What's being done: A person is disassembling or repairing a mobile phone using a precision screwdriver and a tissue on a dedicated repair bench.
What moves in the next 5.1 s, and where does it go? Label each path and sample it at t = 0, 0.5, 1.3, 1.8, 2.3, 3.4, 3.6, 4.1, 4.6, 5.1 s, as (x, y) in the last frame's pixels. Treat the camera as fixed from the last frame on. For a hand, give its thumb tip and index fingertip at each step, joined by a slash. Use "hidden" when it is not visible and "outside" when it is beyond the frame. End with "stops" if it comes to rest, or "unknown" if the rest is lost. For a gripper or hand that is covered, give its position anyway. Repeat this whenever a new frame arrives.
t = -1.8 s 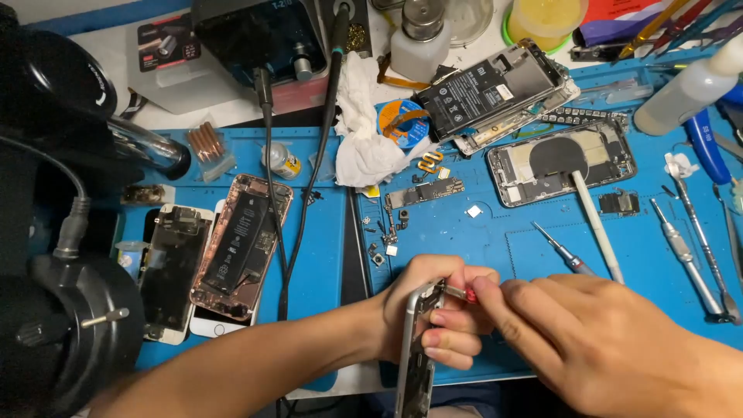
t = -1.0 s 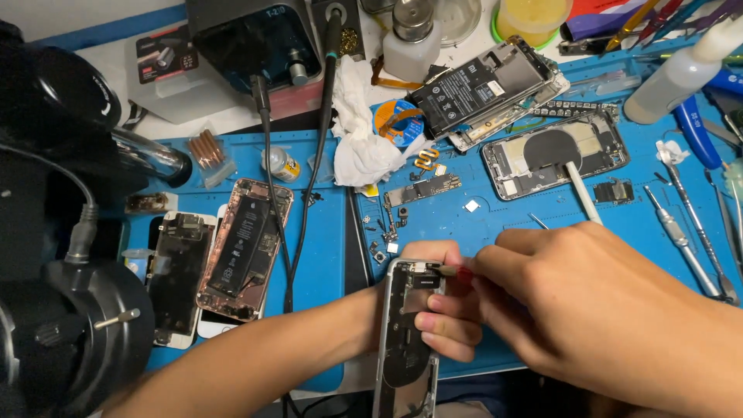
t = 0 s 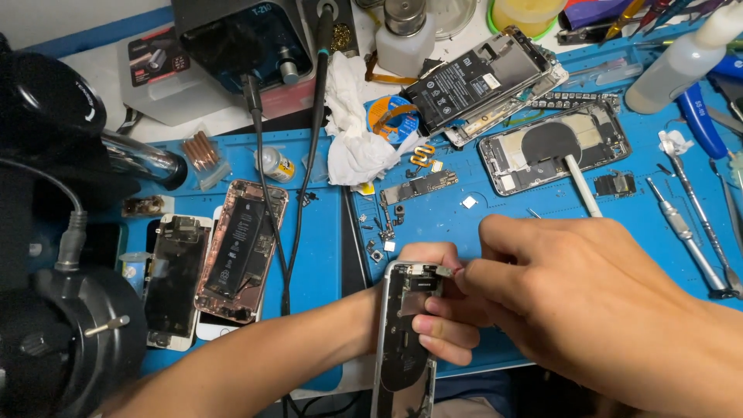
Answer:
silver phone rear housing: (406, 347) (406, 348) (406, 348) (412, 350) (417, 370) (416, 364) (414, 365) (393, 357) (415, 360) (393, 356)
red precision screwdriver: (462, 275) (471, 281) (470, 281) (494, 299) (498, 325) (475, 296) (483, 289) (451, 287) (495, 307) (542, 283)
left hand: (462, 276)/(443, 291) (466, 275)/(437, 295) (470, 274)/(436, 296) (470, 283)/(483, 288) (466, 294)/(462, 296) (472, 295)/(458, 300) (461, 290)/(466, 291) (457, 283)/(493, 287) (466, 302)/(483, 295) (465, 286)/(497, 292)
right hand: (484, 297)/(488, 299) (475, 294)/(508, 291) (469, 294)/(511, 295) (497, 304)/(510, 324) (491, 340)/(509, 360) (524, 349)/(482, 315) (488, 350)/(488, 309) (493, 344)/(463, 294) (481, 318)/(503, 339) (546, 301)/(529, 245)

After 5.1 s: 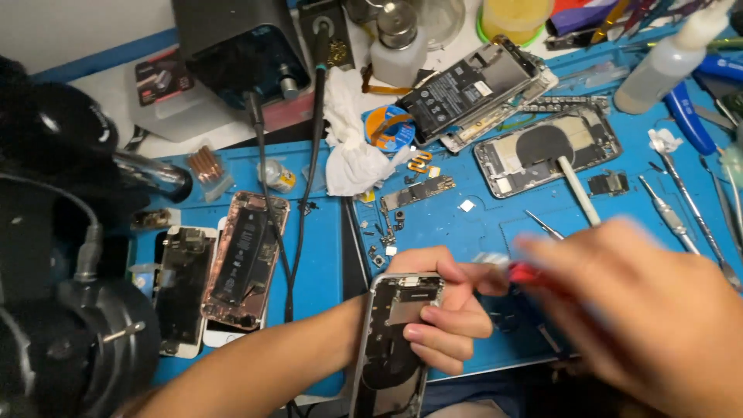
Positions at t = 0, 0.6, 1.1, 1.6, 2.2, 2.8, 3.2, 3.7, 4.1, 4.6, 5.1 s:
silver phone rear housing: (395, 352) (385, 346) (389, 336) (424, 307) (469, 279) (477, 278) (472, 280) (471, 281) (472, 280) (451, 238) (451, 244)
red precision screwdriver: (534, 278) (525, 246) (498, 235) (549, 212) (640, 213) (638, 215) (632, 213) (630, 212) (629, 214) (576, 212) (574, 228)
left hand: (462, 284)/(492, 287) (452, 220)/(470, 272) (430, 200)/(438, 276) (401, 195)/(497, 268) (450, 217)/(550, 276) (457, 227)/(542, 265) (446, 218)/(548, 275) (448, 221)/(547, 274) (449, 222)/(544, 271) (423, 186)/(509, 238) (434, 199)/(496, 217)
right hand: (538, 294)/(520, 241) (476, 271)/(521, 271) (444, 271)/(508, 260) (488, 253)/(549, 240) (559, 237)/(618, 241) (561, 234)/(619, 239) (557, 230)/(617, 236) (557, 229)/(614, 238) (558, 230)/(615, 239) (564, 233)/(570, 159) (564, 233)/(571, 225)

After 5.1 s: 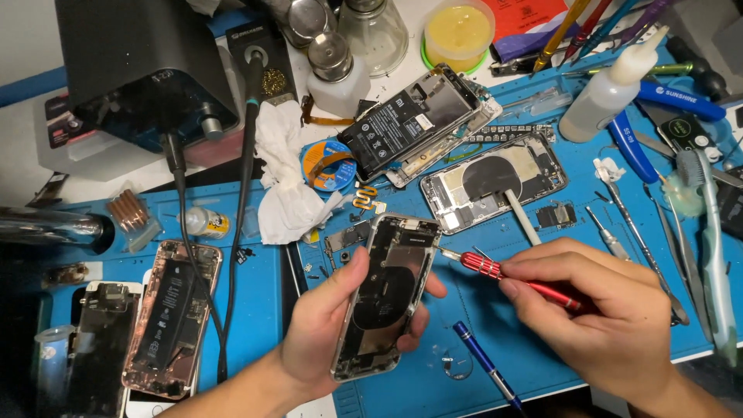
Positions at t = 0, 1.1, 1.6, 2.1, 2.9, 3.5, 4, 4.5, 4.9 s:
silver phone rear housing: (387, 297) (398, 304) (400, 304) (404, 316) (378, 366) (333, 378) (343, 390) (347, 381) (326, 389)
red precision screwdriver: (511, 279) (510, 277) (505, 286) (500, 292) (482, 316) (408, 327) (432, 344) (421, 331) (410, 330)
left hand: (367, 248)/(434, 264) (396, 274)/(441, 268) (411, 325)/(437, 270) (405, 341)/(423, 343) outside/(435, 317) (378, 317)/(388, 314) (396, 333)/(392, 352) (401, 319)/(405, 338) (376, 330)/(368, 333)
right hand: (501, 284)/(508, 275) (501, 279)/(499, 266) (494, 294)/(479, 268) (491, 313)/(487, 289) (487, 322)/(438, 315) (404, 321)/(448, 371) (402, 356)/(421, 374) (429, 337)/(409, 323) (407, 330)/(406, 358)

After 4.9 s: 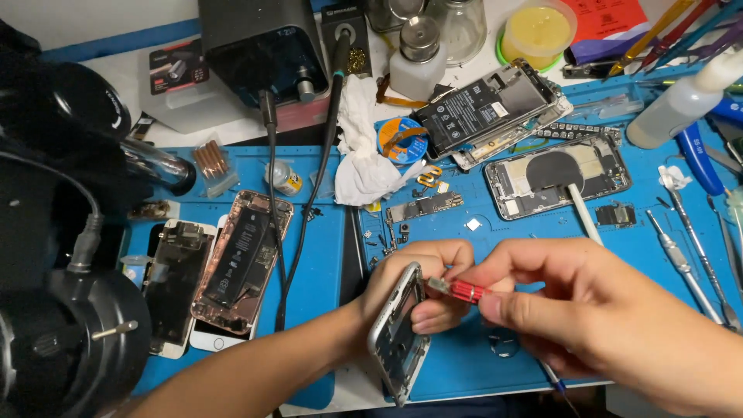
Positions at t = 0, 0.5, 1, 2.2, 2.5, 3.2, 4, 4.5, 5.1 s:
silver phone rear housing: (399, 333) (408, 348) (387, 344) (440, 298) (440, 297) (440, 297) (450, 303) (456, 306) (473, 309)
red precision screwdriver: (478, 294) (500, 312) (475, 297) (571, 192) (564, 190) (553, 189) (534, 253) (542, 230) (523, 239)
left hand: (451, 286)/(444, 288) (451, 309)/(441, 304) (447, 304)/(445, 297) (428, 208)/(533, 282) (412, 204)/(537, 275) (415, 206)/(531, 266) (429, 226)/(503, 310) (446, 244)/(484, 277) (531, 327)/(508, 248)
right hand: (476, 293)/(471, 319) (483, 324)/(458, 310) (521, 334)/(468, 281) (514, 232)/(561, 223) (514, 234)/(557, 219) (509, 231)/(549, 219) (482, 249)/(538, 256) (485, 247)/(527, 252) (488, 275)/(518, 263)

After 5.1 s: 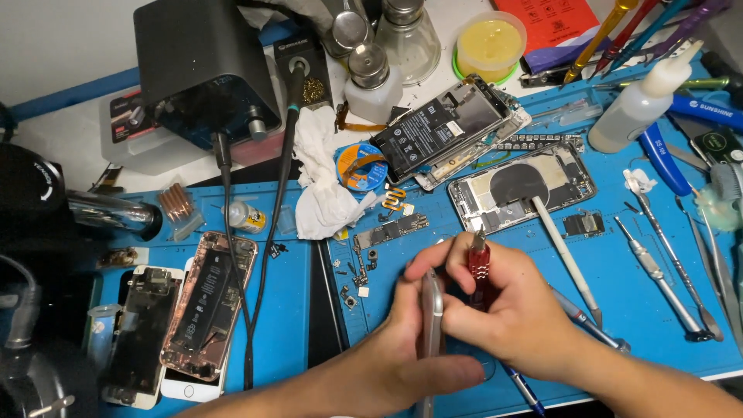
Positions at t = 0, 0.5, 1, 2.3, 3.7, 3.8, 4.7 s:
silver phone rear housing: (430, 345) (409, 346) (414, 347) (422, 350) (402, 349) stops
red precision screwdriver: (478, 267) (496, 252) (491, 272) (490, 280) (522, 239) stops
left hand: (477, 368)/(467, 275) (426, 358)/(439, 341) (446, 372)/(437, 350) (446, 395)/(450, 356) (399, 287)/(478, 259) (396, 288)/(474, 330) (390, 293)/(490, 336)
right hand: (447, 306)/(473, 293) (445, 286)/(493, 278) (432, 299)/(489, 292) (432, 303)/(482, 296) (464, 282)/(517, 274) (469, 283)/(521, 270) (476, 291)/(523, 265)

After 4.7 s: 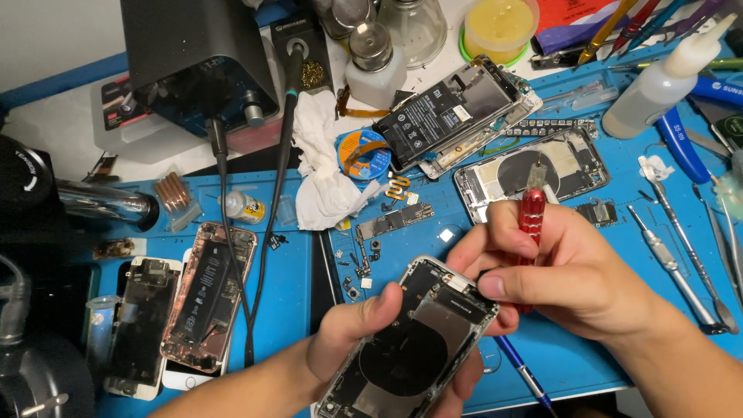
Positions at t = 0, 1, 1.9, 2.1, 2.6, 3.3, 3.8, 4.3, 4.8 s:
silver phone rear housing: (406, 348) (415, 355) (405, 348) (405, 344) (406, 332) stops
red precision screwdriver: (531, 228) (535, 231) (518, 224) (517, 224) (517, 213) (508, 218) stops
left hand: (393, 287)/(498, 331) (405, 370)/(503, 335) (407, 316)/(505, 327) (407, 305)/(465, 353) (404, 296)/(496, 305) (410, 294)/(491, 310) (391, 259)/(490, 313) (395, 263)/(478, 313) (385, 248)/(487, 309)
right hand: (484, 285)/(534, 259) (493, 294)/(538, 258) (477, 269)/(522, 247) (477, 265)/(519, 246) (477, 253)/(519, 242) (467, 260)/(511, 244) (465, 272)/(506, 249) (470, 273)/(510, 247) (463, 263)/(508, 245)

